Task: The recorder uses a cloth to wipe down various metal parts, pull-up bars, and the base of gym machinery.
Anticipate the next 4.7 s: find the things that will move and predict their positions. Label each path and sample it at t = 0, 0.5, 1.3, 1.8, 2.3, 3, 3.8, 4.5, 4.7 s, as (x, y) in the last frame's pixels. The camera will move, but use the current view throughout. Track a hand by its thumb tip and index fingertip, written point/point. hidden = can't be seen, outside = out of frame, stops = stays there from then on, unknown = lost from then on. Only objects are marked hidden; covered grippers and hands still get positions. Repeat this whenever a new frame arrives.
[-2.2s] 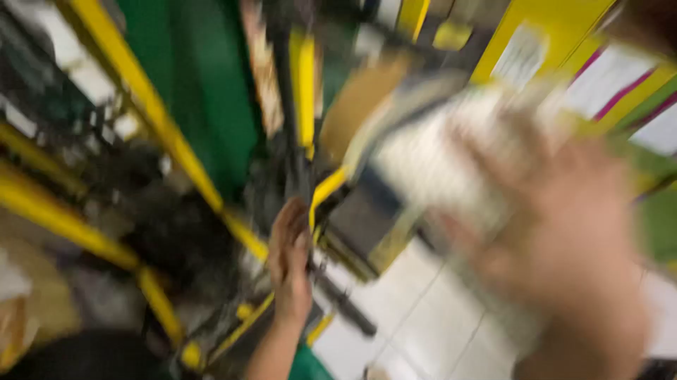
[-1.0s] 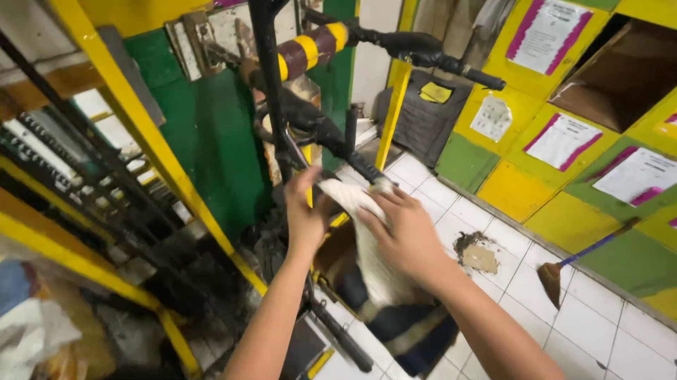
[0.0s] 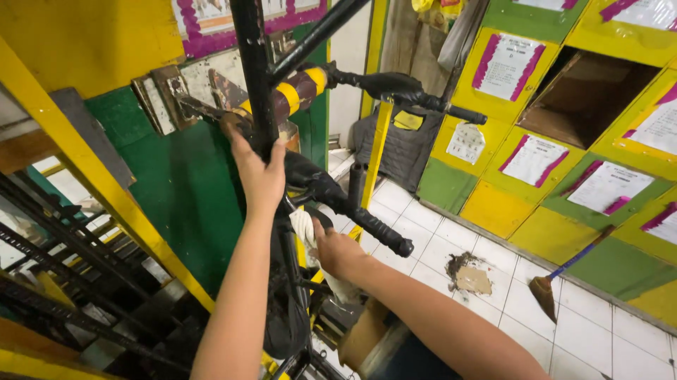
white textured cloth: (319, 249) (308, 128) (262, 133) outside outside outside outside outside (334, 20)
left hand: (280, 142)/(230, 124) (268, 143)/(274, 145) (278, 159)/(279, 155) (272, 143)/(253, 138) (322, 72)/outside (314, 45)/(304, 23) (314, 64)/(303, 38) (308, 45)/(302, 25) (322, 55)/(300, 17)
right hand: (311, 252)/(318, 216) (308, 115)/(334, 89) (274, 82)/(273, 95) outside outside (399, 26)/outside (324, 54)/(310, 17) outside (311, 27)/outside

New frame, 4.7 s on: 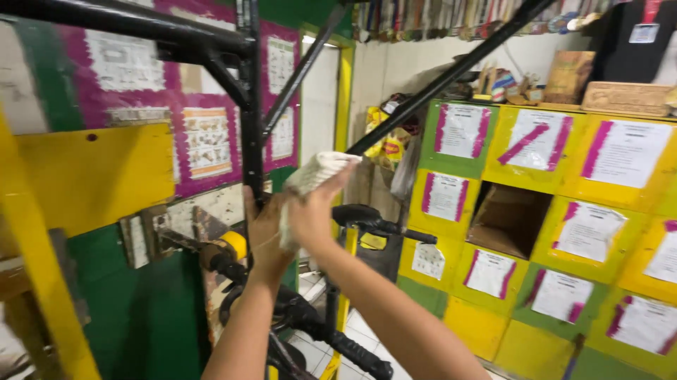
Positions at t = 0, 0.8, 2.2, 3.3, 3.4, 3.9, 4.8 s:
white textured cloth: (312, 185) (273, 78) outside outside outside outside (241, 374)
left hand: (306, 208)/(292, 187) (271, 234)/(240, 211) outside unknown
right hand: (296, 188)/(356, 157) (252, 52)/(263, 51) outside outside outside outside (281, 324)/(249, 329)

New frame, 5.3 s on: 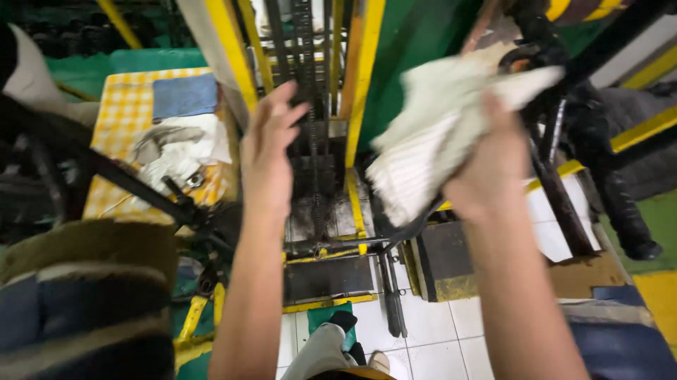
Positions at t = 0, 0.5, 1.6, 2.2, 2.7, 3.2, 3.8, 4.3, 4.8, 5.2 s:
white textured cloth: (439, 132) (297, 203) (247, 170) (385, 207) (375, 195) (305, 209) (263, 238) (282, 217) (262, 211) (258, 198)
left hand: (279, 114)/(288, 89) (164, 178)/(107, 163) (187, 107)/(145, 92) (384, 176)/(376, 174) (361, 168)/(352, 159) (234, 152)/(199, 138) (120, 173)/(79, 186) (214, 127)/(255, 136) (90, 101)/(37, 118) (95, 122)/(59, 148)
right hand: (488, 93)/(457, 78) (287, 180)/(287, 181) (266, 146)/(251, 146) (392, 181)/(391, 164) (390, 186)/(386, 160) (310, 179)/(311, 168) (264, 197)/(259, 193) (288, 177)/(280, 179) (275, 165)/(265, 165) (275, 151)/(264, 151)

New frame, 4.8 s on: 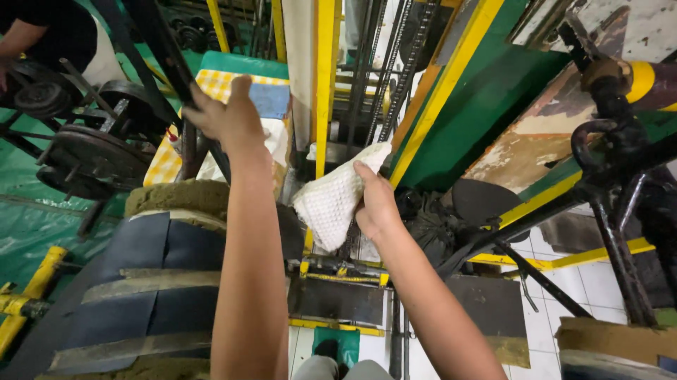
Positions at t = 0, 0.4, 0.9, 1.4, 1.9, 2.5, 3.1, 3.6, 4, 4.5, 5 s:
white textured cloth: (334, 201) (336, 187) (341, 183) (419, 184) (518, 199) (592, 238) (588, 257) (591, 209) (594, 222) (596, 223) (590, 227)
left hand: (245, 75)/(196, 80) (236, 93)/(196, 108) (279, 100)/(236, 102) (415, 163)/(404, 159) (473, 188)/(468, 184) (571, 209)/(564, 202) (583, 232)/(572, 220) (600, 228)/(599, 199) (605, 244)/(604, 218) (614, 247)/(593, 221) (589, 244)/(585, 222)
right hand: (358, 163)/(347, 162) (364, 151)/(351, 149) (364, 149)/(355, 144) (432, 177)/(435, 164) (599, 178)/(610, 166) (574, 221)/(613, 238) (600, 248)/(623, 238) (599, 190)/(624, 194) (588, 205)/(626, 207) (596, 217)/(617, 207) (597, 216)/(618, 208)

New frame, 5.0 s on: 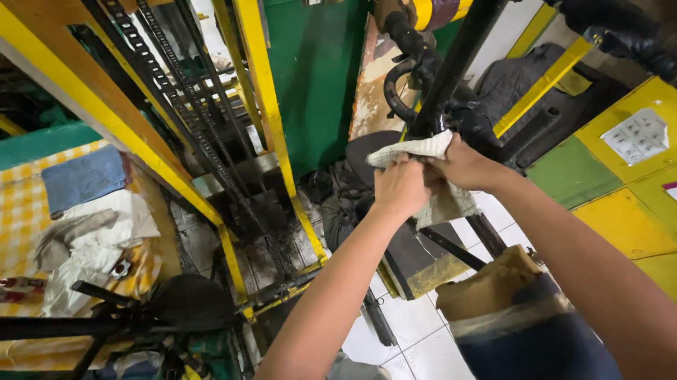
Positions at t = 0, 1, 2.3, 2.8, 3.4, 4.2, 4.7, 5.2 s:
white textured cloth: (428, 172) (424, 172) (451, 37) outside outside outside outside outside
left hand: (431, 193)/(421, 172) (429, 186)/(418, 166) (455, 51)/(452, 24) outside outside outside outside outside
right hand: (430, 159)/(444, 140) (451, 177)/(461, 168) (459, 53)/(468, 33) outside (517, 28)/outside outside outside outside

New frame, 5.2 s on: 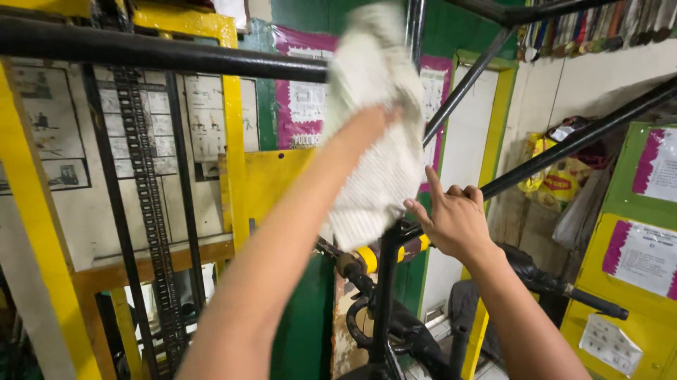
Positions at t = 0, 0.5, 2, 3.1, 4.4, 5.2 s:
white textured cloth: (372, 132) (383, 136) (168, 141) (311, 137) (401, 135) (458, 79)
left hand: (397, 113)/(391, 106) (397, 82)/(398, 79) (152, 75)/(146, 33) (343, 89)/(326, 53) (433, 101)/(440, 99) (402, 78)/(397, 79)
right hand: (409, 203)/(433, 166) (406, 211)/(430, 209) (397, 214)/(418, 209) (404, 219)/(427, 218) (408, 221)/(425, 180) (465, 23)/(451, 45)

